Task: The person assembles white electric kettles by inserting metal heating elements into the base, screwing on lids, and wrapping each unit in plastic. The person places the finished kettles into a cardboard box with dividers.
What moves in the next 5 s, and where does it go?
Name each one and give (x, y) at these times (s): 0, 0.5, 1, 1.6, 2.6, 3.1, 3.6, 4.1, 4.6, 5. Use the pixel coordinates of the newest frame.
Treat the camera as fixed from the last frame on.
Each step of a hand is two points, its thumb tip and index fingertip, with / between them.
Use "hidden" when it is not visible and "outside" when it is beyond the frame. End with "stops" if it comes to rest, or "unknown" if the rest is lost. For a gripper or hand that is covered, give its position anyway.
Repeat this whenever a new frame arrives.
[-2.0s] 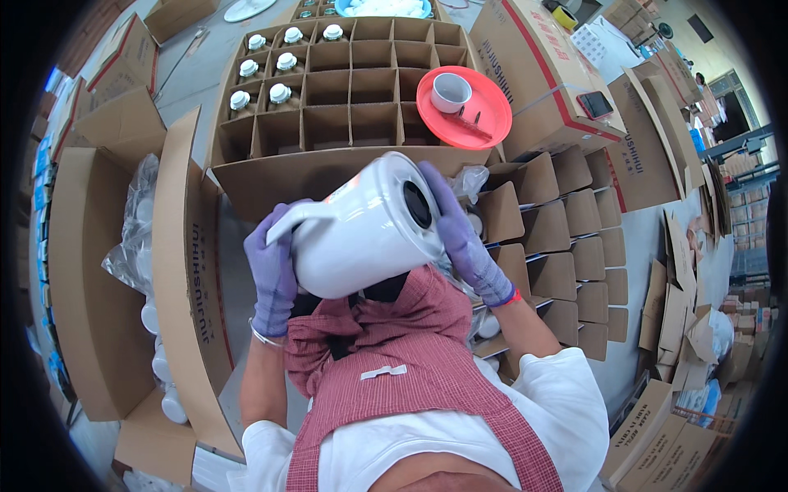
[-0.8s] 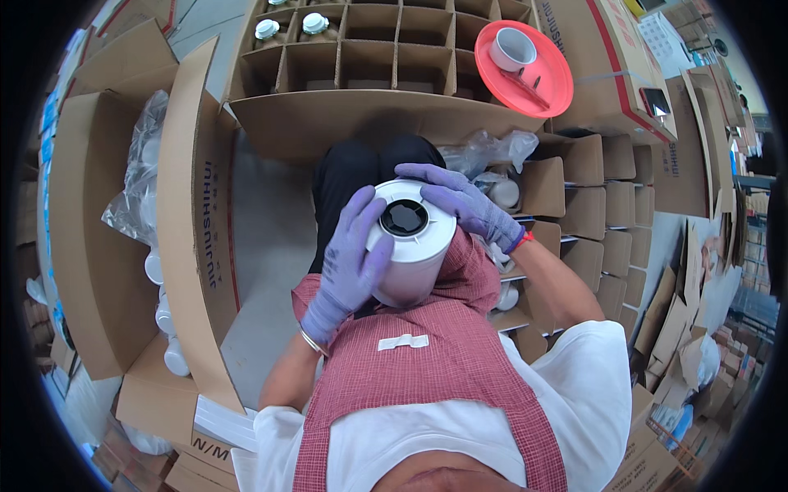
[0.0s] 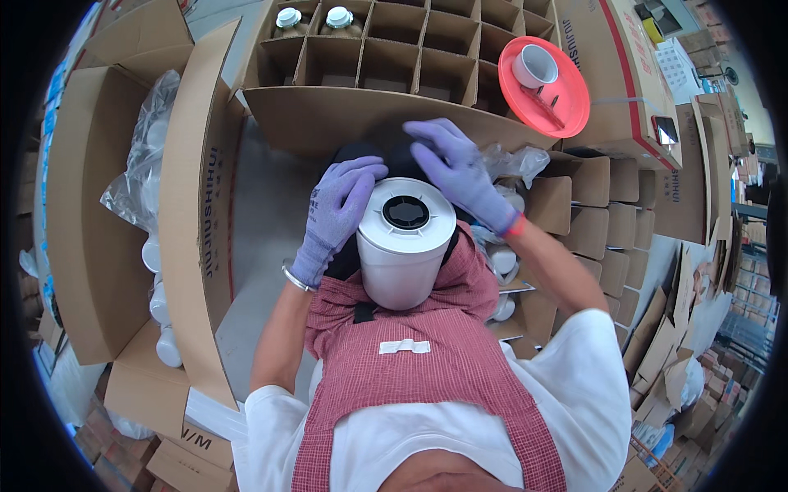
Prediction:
white thermos kettle with handle: (404, 244) (403, 250) (400, 252) (401, 255) (445, 286) (409, 298) (398, 296) (438, 260) (470, 210) (462, 195)
left hand: (364, 181)/(379, 171) (394, 266)/(404, 232) (383, 214)/(399, 197) (409, 188)/(388, 194) (411, 240)/(400, 230) (394, 258)/(407, 257) (392, 262)/(400, 262) (399, 204)/(416, 196) (415, 172)/(437, 159) (408, 144)/(428, 134)
right hand: (414, 156)/(406, 133) (392, 178)/(383, 160) (421, 191)/(411, 172) (421, 190)/(410, 177) (502, 238)/(485, 228) (441, 322)/(414, 271) (436, 315)/(420, 267) (499, 246)/(520, 199) (531, 177)/(519, 138) (518, 193)/(514, 128)

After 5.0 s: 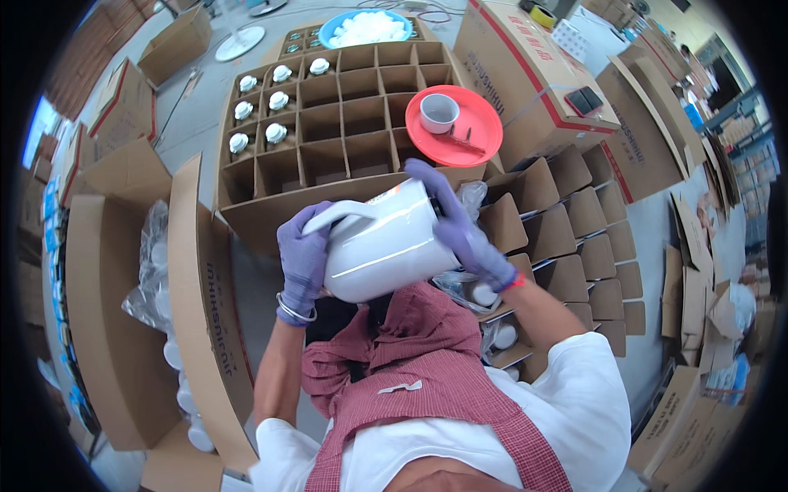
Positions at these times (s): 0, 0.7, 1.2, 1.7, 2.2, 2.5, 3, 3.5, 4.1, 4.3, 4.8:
white thermos kettle with handle: (387, 244) (369, 226) (312, 128) (322, 132) (321, 209) (308, 271) (308, 286) (318, 256) (361, 296) stops
white cup-shaped lid: (438, 113) (438, 113) (420, 123) (387, 167) (297, 285) (286, 288) (267, 294) (248, 299) (373, 354) stops
red two-pronged wrench: (462, 143) (462, 143) (462, 143) (462, 143) (440, 133) (425, 126) (341, 241) (389, 210) (448, 150) (460, 139) (460, 139)
clear plastic bag: (148, 277) (148, 277) (148, 277) (148, 277) (148, 277) (148, 277) (148, 277) (148, 277) (148, 277) (154, 278) (166, 285)
left hand: (333, 220)/(347, 208) (314, 195)/(324, 189) (300, 164)/(317, 151) (312, 175)/(329, 156) (263, 211)/(273, 198) (268, 256)/(281, 254) (293, 246)/(305, 251) (276, 260)/(286, 238) (193, 302)/(174, 291) (175, 305)/(176, 321) (184, 308)/(160, 302)
right hand: (428, 224)/(410, 175) (410, 201)/(405, 157) (416, 145)/(425, 114) (412, 159)/(403, 147) (443, 142)/(447, 132) (418, 141)/(419, 138) (361, 260)/(345, 257) (373, 207)/(372, 220) (433, 135)/(432, 119) (371, 170)/(363, 151) (346, 199)/(335, 180)

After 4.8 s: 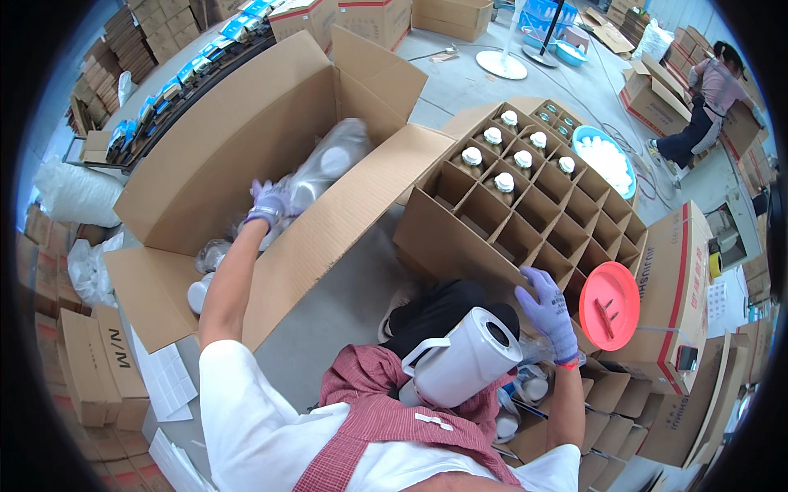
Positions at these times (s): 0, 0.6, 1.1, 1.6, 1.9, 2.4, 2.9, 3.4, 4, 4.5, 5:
white thermos kettle with handle: (463, 360) (463, 360) (463, 360) (463, 360) (460, 356) (559, 435) outside hidden hidden hidden hidden
white cup-shaped lid: (411, 394) (411, 394) (411, 394) (411, 394) (450, 424) (519, 468) outside hidden hidden hidden hidden
clear plastic bag: (310, 178) (508, 234) (533, 252) (510, 285) (487, 363) (564, 416) outside hidden hidden hidden hidden
white thermos kettle with handle: hidden hidden hidden hidden hidden hidden hidden hidden (307, 199) (324, 159) (451, 319)
white cup-shaped lid: hidden hidden hidden hidden hidden hidden hidden hidden (304, 201) (321, 156) (575, 296)
left hand: (306, 209)/(289, 182) (469, 157)/(501, 175) (519, 239)/(524, 240) (443, 302)/(452, 295) (429, 353)/(441, 314) (544, 391)/(553, 393) (621, 453)/(626, 459) (410, 150)/(428, 148) (292, 204)/(294, 197) (284, 193)/(285, 183) (422, 375)/(432, 364)
right hand: (520, 291)/(525, 270) (589, 221)/(577, 216) (515, 264)/(543, 233) (517, 338)/(532, 333) (433, 414)/(439, 405) (501, 459)/(538, 483) outside (472, 480)/(484, 474) (500, 491)/(503, 487) (434, 322)/(481, 278) (554, 311)/(613, 297)

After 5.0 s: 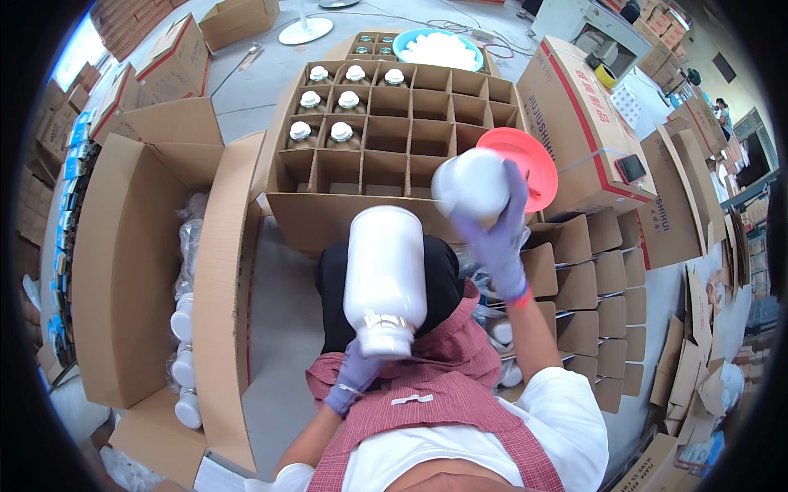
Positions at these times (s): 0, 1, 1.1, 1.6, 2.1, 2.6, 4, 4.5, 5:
white thermos kettle with handle: (385, 277) (404, 335) (403, 337) (406, 313) (406, 313) (406, 313) (369, 296) (397, 308) (401, 312)
white cup-shaped lid: (472, 187) (519, 166) stops
white base cap with black center: hidden (399, 286) (398, 281) (410, 187) (421, 149) (421, 149) (421, 149) (421, 149) (367, 183)
silver flask liner with white stopper: (394, 80) (394, 80) (394, 80) (394, 80) (399, 80) (389, 132) (403, 264) (404, 284) (400, 297)
left hand: (387, 345)/(388, 330) (383, 303)/(384, 257) (386, 301)/(390, 255) (410, 238)/(423, 208) (408, 235)/(413, 214) (335, 155)/(368, 148) (364, 319)/(347, 285) (391, 296)/(388, 279) (348, 192)/(367, 178)
right hand: (452, 215)/(505, 165) (427, 301)/(420, 262) (419, 292)/(414, 249) (414, 187)/(410, 168) (395, 84)/(403, 72) (414, 144)/(414, 106) (388, 300)/(398, 220) (447, 239)/(445, 222) (386, 199)/(377, 161)

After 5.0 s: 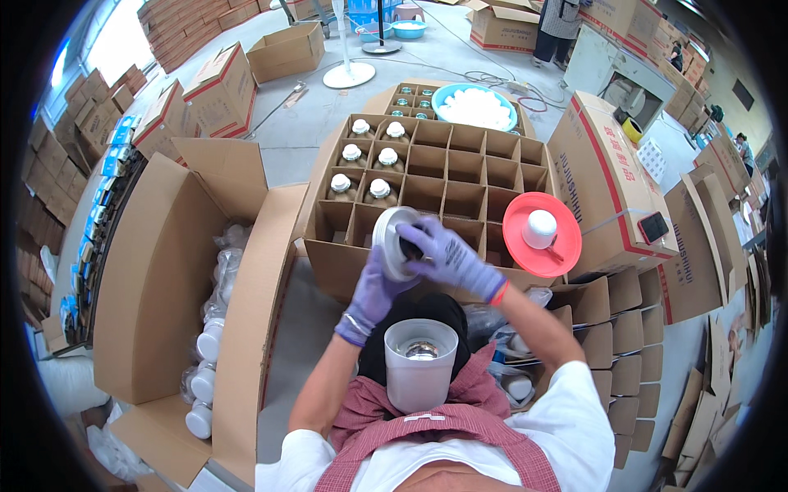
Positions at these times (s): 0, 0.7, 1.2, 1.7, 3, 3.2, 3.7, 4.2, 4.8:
white thermos kettle with handle: (420, 364) (421, 381) (435, 377) (449, 396) (447, 363) (437, 372) (466, 337) (456, 329) (437, 263)
white base cap with black center: (399, 244) (422, 347) (446, 356) (490, 382) (480, 353) (460, 355) (511, 332) (497, 313) hidden
left hand: (381, 252)/(399, 239) (413, 368)/(434, 343) (405, 340)/(409, 321) (420, 374)/(430, 374) (407, 333)/(418, 327) (401, 316)/(412, 323) (420, 318)/(437, 306) (420, 304)/(436, 299) (416, 284)/(421, 268)
right hand: (415, 260)/(409, 225) (427, 323)/(420, 312) (452, 354)/(449, 326) (487, 369)/(481, 347) (474, 328)/(473, 307) (465, 372)/(463, 323) (498, 307)/(489, 286) (490, 319)/(487, 280) (535, 237)/(540, 208)

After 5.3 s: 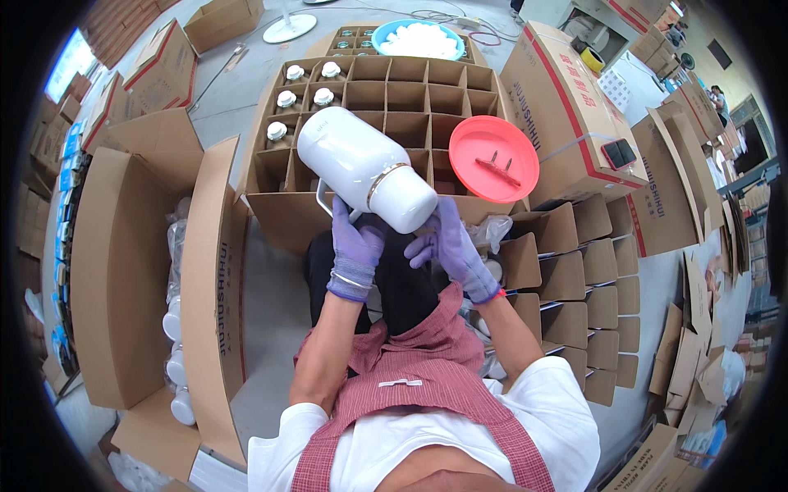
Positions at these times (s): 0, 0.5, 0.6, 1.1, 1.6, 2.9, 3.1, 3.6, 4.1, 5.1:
red two-pronged wrench: (497, 171) (497, 171) (491, 166) (387, 226) (394, 228) (499, 172) stops
white thermos kettle with handle: (352, 160) (321, 193) (314, 225) (332, 264) (350, 270) (383, 311) (378, 301) (378, 301) (378, 301) (365, 264)
white cup-shaped lid: (404, 199) (347, 271) (316, 294) hidden hidden hidden (360, 353) hidden hidden (399, 325)
white base cap with black center: hidden hidden (318, 175) (354, 242) (389, 249) (380, 275) (368, 265) (368, 265) (368, 265) hidden
clear plastic bag: (176, 246) (176, 246) (176, 246) (176, 246) (176, 246) (176, 246) (176, 246) (173, 176) (350, 156) (365, 243)
left hand: (336, 197)/(361, 184) (281, 222)/(294, 202) (272, 228)/(289, 221) (296, 237)/(312, 244) (299, 245)/(311, 242) (336, 351)/(337, 334) (174, 274)/(150, 254) (169, 150)/(174, 148) (340, 197)/(334, 160) (334, 284)/(322, 257)
right hand: (404, 238)/(442, 185) (446, 200)/(448, 184) (491, 169)/(499, 157) (395, 238)/(384, 234) (383, 238)/(387, 229) (386, 262)/(370, 253) (357, 234)/(346, 234) (279, 207)/(271, 167) (398, 99)/(372, 100) (407, 368)/(416, 335)

